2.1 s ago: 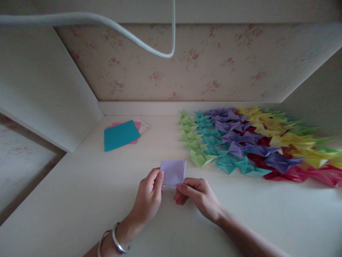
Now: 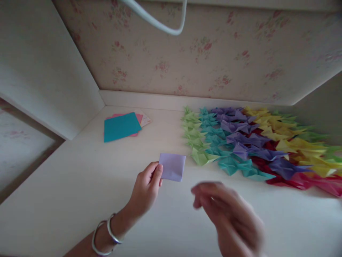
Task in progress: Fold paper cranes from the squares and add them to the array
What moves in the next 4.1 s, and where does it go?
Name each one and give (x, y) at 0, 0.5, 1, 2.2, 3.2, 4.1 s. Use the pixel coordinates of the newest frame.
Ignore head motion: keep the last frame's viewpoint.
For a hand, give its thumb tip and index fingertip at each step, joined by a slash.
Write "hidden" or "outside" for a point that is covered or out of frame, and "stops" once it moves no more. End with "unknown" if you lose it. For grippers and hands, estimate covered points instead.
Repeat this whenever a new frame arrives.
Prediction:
lavender origami paper: (173, 166) (174, 169) (177, 174) (178, 165) (171, 172) (171, 171)
left hand: (163, 166)/(162, 178) (163, 167)/(164, 178) (168, 170)/(169, 180) (167, 170)/(167, 164) (163, 166)/(158, 158) (170, 168)/(169, 179)
right hand: (202, 204)/(199, 191) (178, 177)/(169, 185) (185, 170)/(182, 179) (185, 167)/(181, 169) (183, 175)/(185, 160) (187, 179)/(180, 174)

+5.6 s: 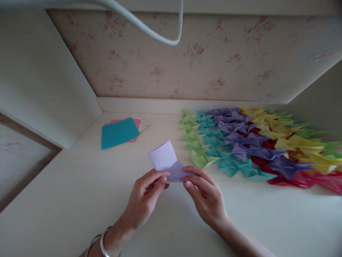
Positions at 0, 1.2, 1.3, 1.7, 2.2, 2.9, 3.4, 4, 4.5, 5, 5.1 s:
lavender origami paper: (169, 166) (166, 167) (167, 167) (169, 165) (171, 166) (171, 165) (171, 169) (169, 175) (173, 178) (169, 171) (164, 168)
left hand: (166, 177)/(170, 175) (167, 177)/(163, 167) (167, 176)/(154, 156) (163, 171)/(151, 164) (166, 175)/(163, 164) (167, 175)/(156, 156) (169, 176)/(171, 178) (173, 181)/(175, 189) (174, 184)/(175, 194) (170, 179)/(171, 187) (167, 176)/(168, 183)
right hand: (186, 182)/(181, 182) (184, 178)/(187, 175) (183, 178)/(185, 175) (183, 178)/(185, 173) (185, 177)/(187, 173) (184, 178)/(185, 172) (185, 176)/(184, 172) (185, 176)/(183, 174) (172, 186)/(180, 169) (177, 179)/(180, 168) (180, 176)/(182, 167)

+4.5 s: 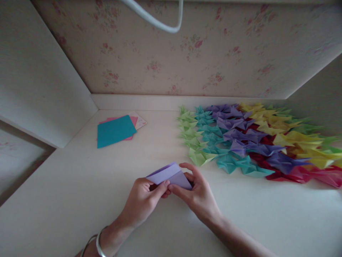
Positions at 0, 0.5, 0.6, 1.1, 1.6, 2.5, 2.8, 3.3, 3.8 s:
lavender origami paper: (170, 176) (166, 169) (161, 167) (161, 165) (166, 168) (169, 165) (170, 165) (171, 169) (174, 169)
left hand: (171, 182)/(172, 193) (167, 177)/(169, 186) (164, 174)/(165, 182) (162, 170)/(161, 177) (156, 171)/(156, 158) (162, 173)/(165, 169) (166, 177)/(167, 174) (168, 178)/(168, 176) (170, 182)/(172, 180)
right hand: (169, 185)/(178, 167) (174, 177)/(178, 166) (177, 174)/(180, 165) (178, 172)/(181, 168) (183, 181)/(185, 160) (184, 173)/(180, 181) (183, 173)/(179, 181) (182, 173)/(178, 182) (185, 173)/(186, 187)

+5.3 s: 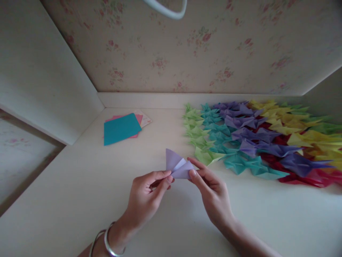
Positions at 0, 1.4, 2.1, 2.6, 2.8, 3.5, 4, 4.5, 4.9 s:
lavender origami paper: (177, 166) (175, 168) (182, 174) (183, 176) (180, 175) (169, 165) (187, 194) (184, 190) (180, 179)
left hand: (172, 178)/(173, 173) (175, 174)/(178, 177) (175, 180)/(178, 188) (178, 182)/(177, 191) (176, 178)/(175, 187) (162, 164)/(164, 166) (181, 184)/(181, 194) (177, 179)/(177, 190) (171, 176)/(171, 175)
right hand: (191, 172)/(186, 180) (187, 178)/(183, 170) (176, 182)/(178, 175) (174, 188)/(175, 180) (175, 186)/(175, 176) (176, 186)/(177, 177) (182, 176)/(180, 180) (201, 161)/(192, 165) (181, 178)/(179, 188)

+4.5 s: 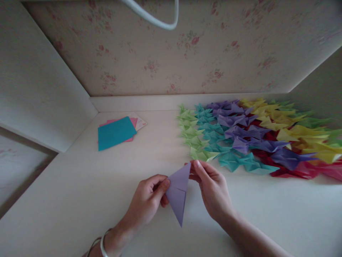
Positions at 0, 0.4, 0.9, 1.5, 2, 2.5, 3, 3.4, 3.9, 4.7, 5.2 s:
lavender origami paper: (179, 191) (175, 180) (175, 181) (177, 187) (182, 202) (179, 202) (183, 197) (183, 197) (176, 197) (172, 196) (174, 207)
left hand: (172, 180)/(172, 192) (166, 178)/(167, 177) (179, 192)/(175, 174) (175, 200)/(176, 170) (173, 179)/(175, 181) (172, 181)/(176, 182) (173, 186)/(176, 183) (173, 188)/(176, 182) (170, 180)/(169, 174) (168, 175)/(168, 174) (171, 183)/(168, 197)
right hand: (194, 162)/(187, 166) (176, 179)/(174, 190) (175, 182)/(175, 171) (184, 186)/(178, 172) (184, 189)/(174, 185) (185, 193)/(174, 188) (185, 189)/(182, 168) (186, 190)/(180, 171) (186, 185)/(174, 183) (175, 180)/(173, 181) (173, 185)/(173, 199)

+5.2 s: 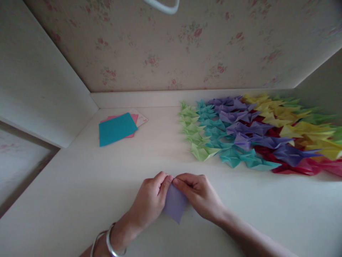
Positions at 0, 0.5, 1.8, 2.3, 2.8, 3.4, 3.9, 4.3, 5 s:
lavender origami paper: (175, 201) (172, 190) (173, 178) (170, 180) (172, 178) (177, 181) (170, 177) (170, 181) (174, 182)
left hand: (172, 178)/(169, 191) (167, 169)/(168, 175) (172, 186)/(170, 168) (174, 189)/(178, 180) (173, 188)/(178, 179) (173, 181)/(176, 181) (171, 186)/(179, 180) (176, 186)/(182, 183) (171, 178)/(170, 163)
right hand: (174, 180)/(174, 194) (178, 172)/(177, 183) (181, 184)/(178, 178) (177, 201)/(175, 185) (180, 186)/(176, 184) (184, 173)/(185, 180) (177, 189)/(175, 182) (179, 184)/(177, 187) (181, 173)/(182, 178)

